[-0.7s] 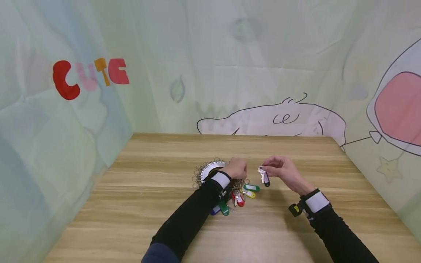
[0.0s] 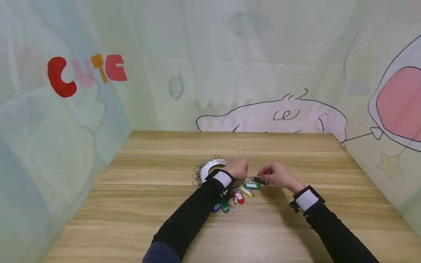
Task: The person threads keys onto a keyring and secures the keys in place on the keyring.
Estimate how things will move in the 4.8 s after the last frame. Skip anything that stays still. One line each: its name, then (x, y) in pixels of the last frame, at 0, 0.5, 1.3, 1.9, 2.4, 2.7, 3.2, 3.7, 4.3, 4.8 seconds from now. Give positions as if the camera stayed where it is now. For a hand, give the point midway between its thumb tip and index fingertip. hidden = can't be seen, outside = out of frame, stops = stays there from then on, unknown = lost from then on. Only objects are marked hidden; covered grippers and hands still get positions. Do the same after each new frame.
key with black tag: (259, 180) (256, 180) (261, 169) (254, 175) (252, 179) (250, 181) (253, 186) (253, 179) (252, 175) (244, 177)
left hand: (236, 175) (236, 175) (236, 167) (236, 166) (235, 168) (233, 169) (233, 169) (234, 168) (232, 164) (231, 164)
right hand: (251, 175) (246, 175) (247, 159) (238, 168) (238, 172) (238, 176) (239, 181) (241, 173) (237, 166) (233, 168)

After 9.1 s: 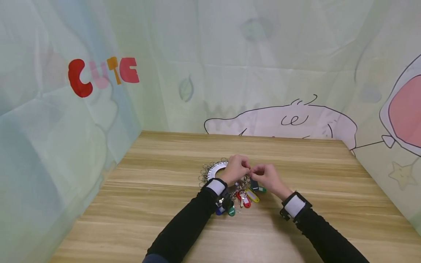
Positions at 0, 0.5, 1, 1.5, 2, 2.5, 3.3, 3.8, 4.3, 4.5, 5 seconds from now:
key with black tag: (254, 185) (255, 185) (258, 182) (259, 179) stops

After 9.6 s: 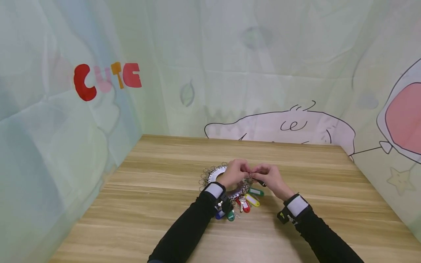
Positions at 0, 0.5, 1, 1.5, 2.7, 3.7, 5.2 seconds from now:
left hand: (240, 172) (241, 172) (242, 172) (241, 173) (241, 173) (238, 171) (219, 171)
right hand: (243, 172) (243, 172) (243, 172) (244, 172) (243, 173) (246, 175) (250, 180)

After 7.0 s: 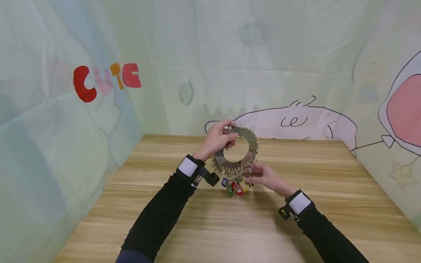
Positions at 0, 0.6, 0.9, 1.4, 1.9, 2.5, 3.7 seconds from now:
metal keyring disc with colored key tags: (236, 150) (233, 142) (235, 142) (235, 141) (234, 141) (235, 141) hidden
left hand: (230, 131) (228, 123) stops

